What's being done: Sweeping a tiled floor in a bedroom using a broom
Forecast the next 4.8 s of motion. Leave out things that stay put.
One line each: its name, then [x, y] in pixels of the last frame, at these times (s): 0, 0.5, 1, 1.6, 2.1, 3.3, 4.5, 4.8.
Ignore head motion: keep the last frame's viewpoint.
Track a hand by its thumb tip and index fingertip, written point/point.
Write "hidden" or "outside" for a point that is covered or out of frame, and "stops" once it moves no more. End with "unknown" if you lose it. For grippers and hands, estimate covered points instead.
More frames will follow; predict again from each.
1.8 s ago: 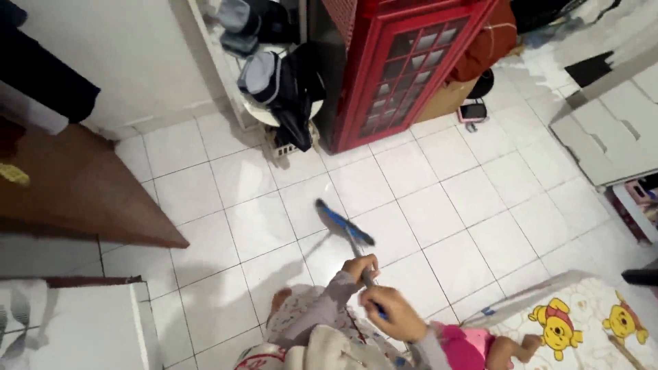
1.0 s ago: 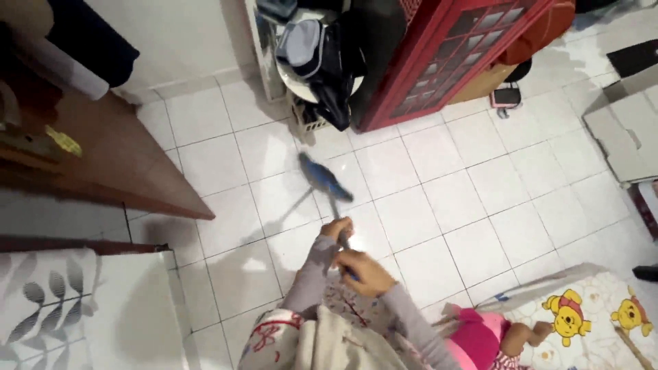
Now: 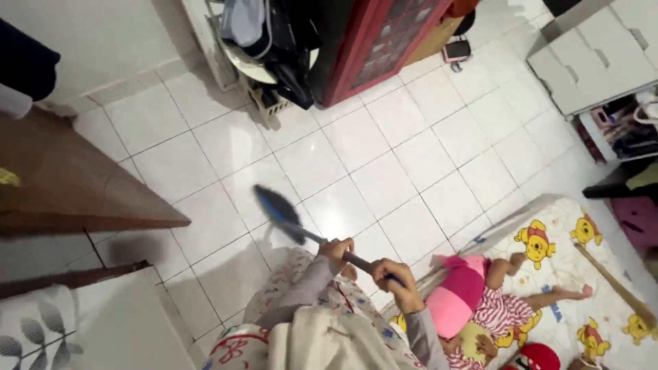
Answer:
blue broom with gray handle: [311, 236] [413, 251] [409, 279] [452, 295] [477, 283] [331, 308] outside outside
left hand: [348, 255]/[352, 254] [420, 269]/[424, 271] [430, 297]/[443, 287] [460, 309]/[463, 308] [491, 296]/[492, 302] [364, 315]/[367, 309] [359, 332]/[351, 321] [381, 323]/[355, 313]
right hand: [382, 287]/[378, 283] [459, 331]/[457, 339] [531, 349]/[535, 353] [524, 357]/[529, 360] outside outside [393, 358]/[402, 353] outside

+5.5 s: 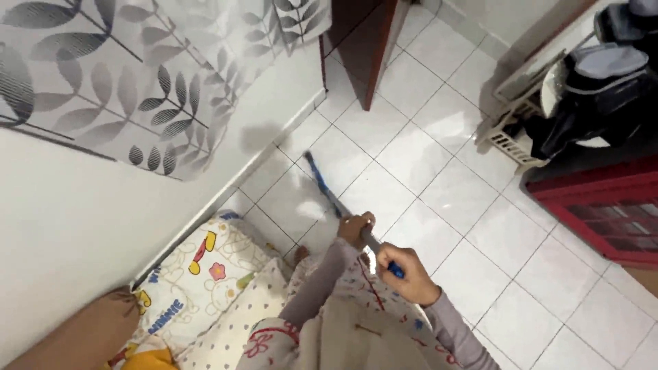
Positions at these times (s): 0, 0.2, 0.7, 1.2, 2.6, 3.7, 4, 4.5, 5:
blue broom with gray handle: [338, 206] [302, 212] [270, 180] [220, 177] [288, 134] [236, 124] [273, 102] [270, 99] [311, 81]
left hand: [363, 228]/[370, 228] [330, 231]/[333, 233] [309, 192]/[318, 185] [285, 195]/[288, 188] [316, 163]/[322, 157] [277, 167]/[283, 166] [303, 141]/[305, 143] [299, 143]/[299, 146] [347, 135]/[349, 128]
right hand: [381, 267]/[390, 269] [341, 275]/[347, 278] [310, 182]/[318, 182] [272, 165]/[279, 165] [307, 167]/[313, 168] [264, 135]/[273, 139] [281, 128]/[279, 130] [270, 131]/[271, 133] [327, 97]/[335, 107]

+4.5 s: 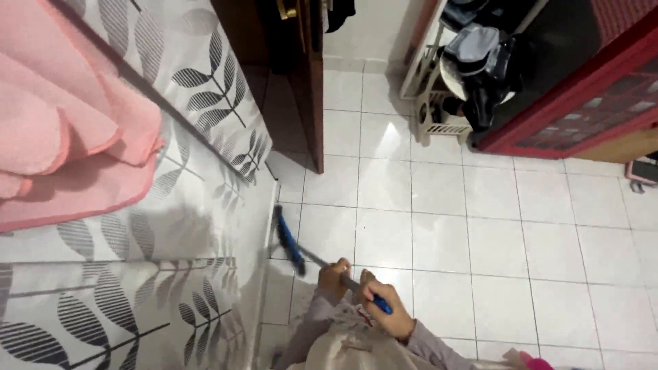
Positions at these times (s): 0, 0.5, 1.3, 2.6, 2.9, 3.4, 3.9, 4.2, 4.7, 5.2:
blue broom with gray handle: [313, 257] [333, 215] [361, 239] [495, 338] [453, 325] [441, 256] [394, 188] [401, 147] [365, 183] [345, 194]
left hand: [349, 267]/[350, 270] [375, 228]/[372, 221] [366, 275]/[365, 276] outside/[486, 369] [449, 352]/[452, 351] [447, 292]/[449, 292] [417, 227]/[416, 231] [405, 187]/[402, 183] [386, 217]/[383, 218] [383, 218]/[377, 219]
right hand: [365, 299]/[373, 302] [396, 237]/[410, 240] [357, 273]/[351, 279] outside outside [465, 336]/[454, 347] [438, 228]/[431, 245] [389, 176]/[388, 187] [392, 197]/[391, 211] [403, 219]/[412, 225]

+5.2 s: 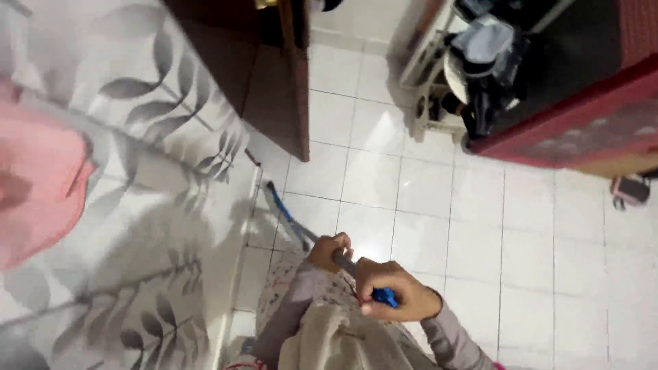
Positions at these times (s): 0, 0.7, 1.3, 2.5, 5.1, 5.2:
blue broom with gray handle: [309, 235] [292, 180] [289, 197] [251, 75] [239, 109] [240, 106]
left hand: [353, 250]/[347, 251] [313, 198]/[311, 195] [314, 223]/[313, 228] [270, 116]/[268, 111] [265, 134]/[261, 141] [272, 138]/[269, 135]
right hand: [359, 306]/[369, 309] [302, 245]/[315, 245] [287, 265]/[295, 266] [249, 151]/[250, 150] [240, 127]/[249, 145] [245, 140]/[239, 117]

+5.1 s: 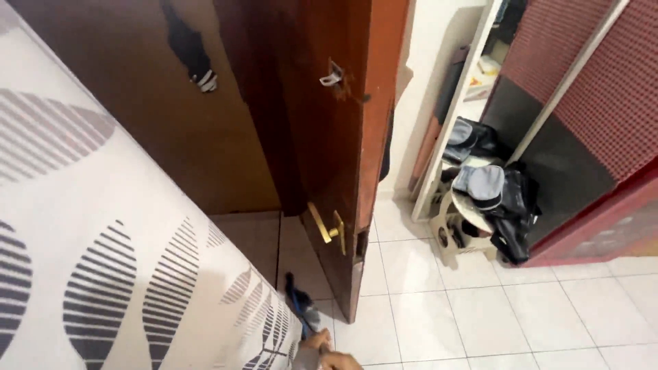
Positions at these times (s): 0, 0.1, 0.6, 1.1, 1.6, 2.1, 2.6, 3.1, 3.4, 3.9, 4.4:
blue broom with gray handle: [306, 323] [307, 320] [320, 336] [317, 321] [318, 316] outside outside outside [588, 369] outside outside
left hand: [331, 337]/[328, 345] [338, 338]/[333, 334] [344, 359]/[341, 364] [346, 351]/[350, 347] [342, 347]/[345, 344] outside outside outside outside outside outside
right hand: [319, 352]/outside outside/[318, 343] outside outside outside outside outside outside outside outside outside

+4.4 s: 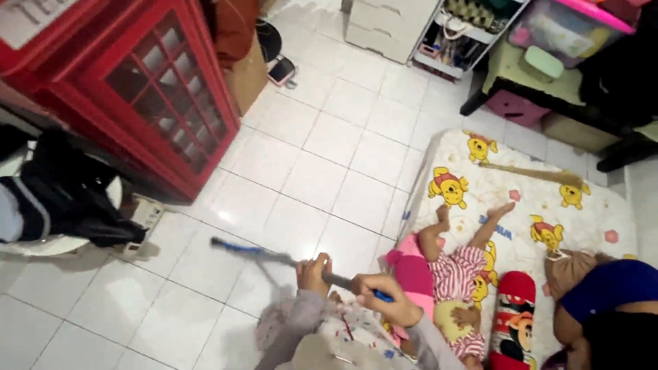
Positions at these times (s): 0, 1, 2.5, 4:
blue broom with gray handle: [284, 260] [416, 119] [487, 39] outside
left hand: [328, 261]/[330, 262] [418, 160]/[422, 156] [489, 78]/[486, 79] [530, 38]/[538, 33]
right hand: [356, 298]/[372, 303] [447, 132]/[445, 141] [531, 40]/[539, 44] outside

